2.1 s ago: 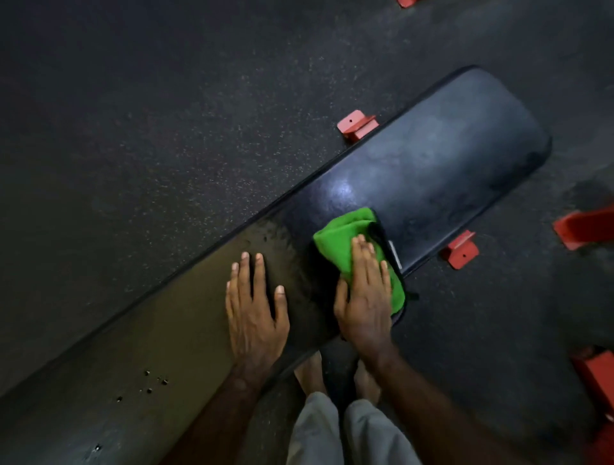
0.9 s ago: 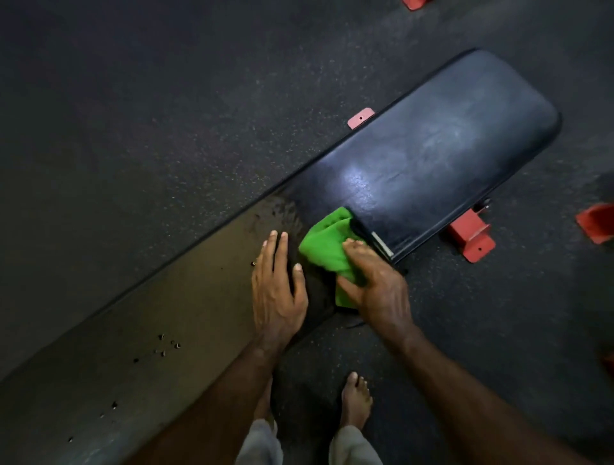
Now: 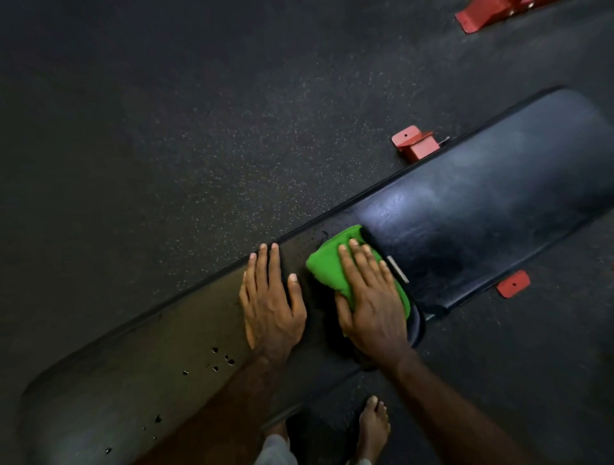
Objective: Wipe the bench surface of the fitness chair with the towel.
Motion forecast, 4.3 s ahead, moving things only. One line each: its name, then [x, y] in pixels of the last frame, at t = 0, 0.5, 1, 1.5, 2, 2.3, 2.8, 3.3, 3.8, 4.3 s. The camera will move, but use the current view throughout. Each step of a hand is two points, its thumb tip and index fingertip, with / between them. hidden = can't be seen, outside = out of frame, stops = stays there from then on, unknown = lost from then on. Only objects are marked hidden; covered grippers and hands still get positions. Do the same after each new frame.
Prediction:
green microfiber towel: [353, 268] [316, 246] [349, 214] [314, 234] [338, 231] [354, 237] [334, 275] [381, 313] [327, 329] [287, 322]
left hand: [288, 277]/[270, 249] [288, 279]/[268, 253] [290, 279]/[270, 249] [288, 279]/[269, 252] [289, 279]/[269, 250] [291, 279]/[270, 248] [290, 281]/[270, 249] [306, 294]/[288, 263] [263, 316]/[245, 289] [229, 301]/[213, 276]
right hand: [342, 295]/[349, 248] [301, 275]/[294, 236] [323, 222]/[334, 197] [307, 254]/[298, 220] [321, 256]/[326, 217] [341, 262]/[350, 225] [335, 311]/[329, 269] [357, 346]/[375, 307] [324, 370]/[330, 318] [268, 353]/[264, 311]

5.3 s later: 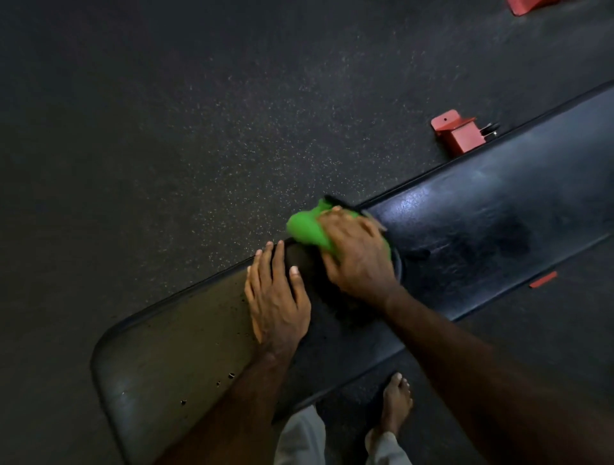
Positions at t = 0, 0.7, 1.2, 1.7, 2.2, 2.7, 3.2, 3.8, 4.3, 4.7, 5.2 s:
green microfiber towel: [338, 232] [343, 227] [336, 266] [356, 305] [363, 344] [345, 345] [276, 350] [271, 299] [279, 258] [288, 246] [241, 282]
left hand: [291, 271]/[277, 248] [290, 269]/[277, 246] [289, 273]/[279, 246] [306, 321]/[294, 289] [293, 357]/[280, 322] [283, 358]/[275, 324] [207, 335]/[192, 303] [214, 323]/[195, 293] [219, 324]/[195, 292] [220, 324]/[196, 291] [214, 325]/[197, 293]
right hand: [327, 250]/[325, 216] [332, 244]/[335, 210] [322, 298]/[320, 256] [351, 339]/[354, 296] [345, 376]/[351, 334] [335, 378]/[357, 340] [258, 381]/[258, 334] [253, 324]/[263, 278] [274, 280]/[277, 240] [272, 259]/[285, 229] [226, 304]/[231, 264]

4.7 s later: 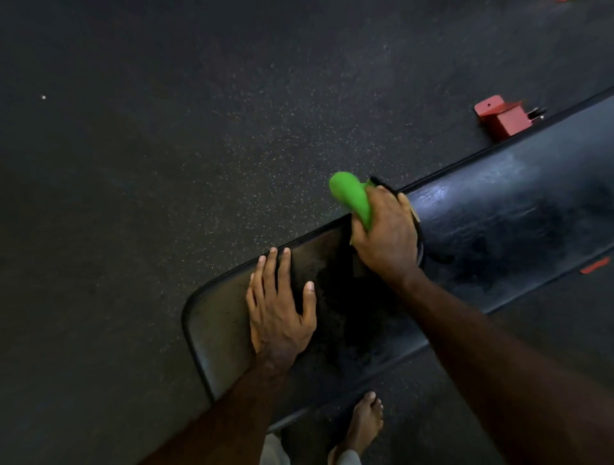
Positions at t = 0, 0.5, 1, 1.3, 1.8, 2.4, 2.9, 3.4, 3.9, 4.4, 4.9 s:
green microfiber towel: [372, 209] [327, 243] [311, 246] [269, 271] [265, 262] [231, 284] [260, 280] [288, 314] [370, 333] [361, 357] [328, 371]
left hand: [307, 284]/[282, 252] [301, 285]/[282, 255] [274, 285]/[266, 262] [197, 305]/[190, 288] [187, 309]/[189, 288] [182, 310]/[192, 293] [183, 311]/[185, 289] [251, 325]/[243, 294] [281, 342]/[281, 311] [324, 353]/[333, 321] [276, 356]/[275, 324]
right hand: [357, 221]/[368, 192] [314, 263]/[316, 226] [310, 270]/[307, 231] [268, 299]/[258, 259] [257, 282]/[264, 245] [236, 306]/[229, 267] [252, 305]/[256, 265] [283, 354]/[284, 310] [354, 370]/[380, 333] [344, 403]/[363, 357] [314, 425]/[316, 373]

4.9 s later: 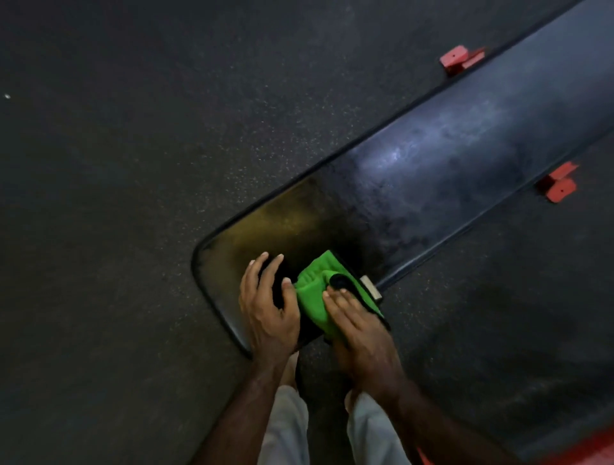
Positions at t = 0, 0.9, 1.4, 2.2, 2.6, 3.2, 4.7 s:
green microfiber towel: [334, 295] [268, 281] [209, 267] [209, 255] [245, 330] [277, 338] [260, 264]
left hand: [285, 282]/[280, 257] [183, 289]/[189, 272] [159, 284]/[170, 265] [148, 288]/[166, 271] [161, 298]/[177, 279] [173, 286]/[183, 273] [197, 269]/[188, 256]
right hand: [328, 344]/[323, 296] [253, 308]/[256, 261] [213, 288]/[194, 255] [204, 279]/[195, 245] [227, 370]/[209, 346] [282, 380]/[251, 337] [273, 289]/[257, 249]

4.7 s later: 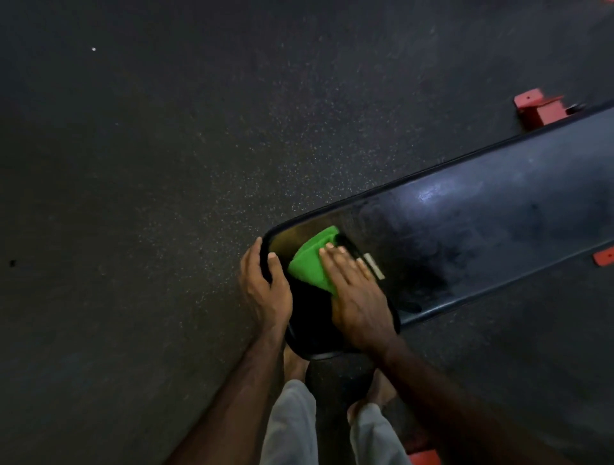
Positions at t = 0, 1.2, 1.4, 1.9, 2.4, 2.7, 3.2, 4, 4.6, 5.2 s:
green microfiber towel: [328, 264] [472, 169] [483, 165] [610, 131] outside outside [590, 205] [606, 246] [552, 239] [552, 187]
left hand: [269, 254]/[259, 240] [429, 192]/[402, 176] [469, 174]/[437, 161] [560, 148]/[521, 135] [570, 156]/[536, 129] [576, 153]/[539, 127] [577, 163]/[545, 137] [582, 219]/[567, 190] [530, 195]/[513, 169] [492, 178]/[470, 155]
right hand: [335, 290]/[328, 248] [462, 192]/[467, 159] [484, 186]/[475, 158] [597, 154]/[604, 119] [604, 189]/outside [597, 202]/outside [572, 234]/[584, 189] [586, 273]/outside [530, 268]/[539, 224] [552, 215]/[564, 177]

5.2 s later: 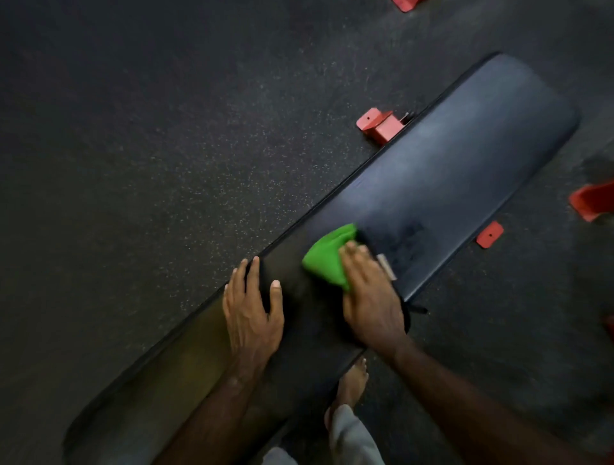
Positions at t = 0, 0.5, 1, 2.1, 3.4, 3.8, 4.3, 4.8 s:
green microfiber towel: [343, 262] [305, 250] [270, 257] [285, 349] [259, 407] [222, 428] [184, 429] [147, 428]
left hand: [274, 284]/[256, 260] [251, 286]/[237, 269] [244, 288]/[230, 278] [243, 324]/[232, 295] [220, 419]/[214, 379] [182, 436]/[169, 397] [112, 455]/[94, 429] outside/[54, 447]
right hand: [353, 290]/[350, 249] [298, 283]/[291, 242] [283, 278]/[267, 250] [286, 388]/[266, 343] [241, 452]/[254, 401] outside/[208, 429] [189, 457]/[181, 404] [139, 458]/[135, 406]

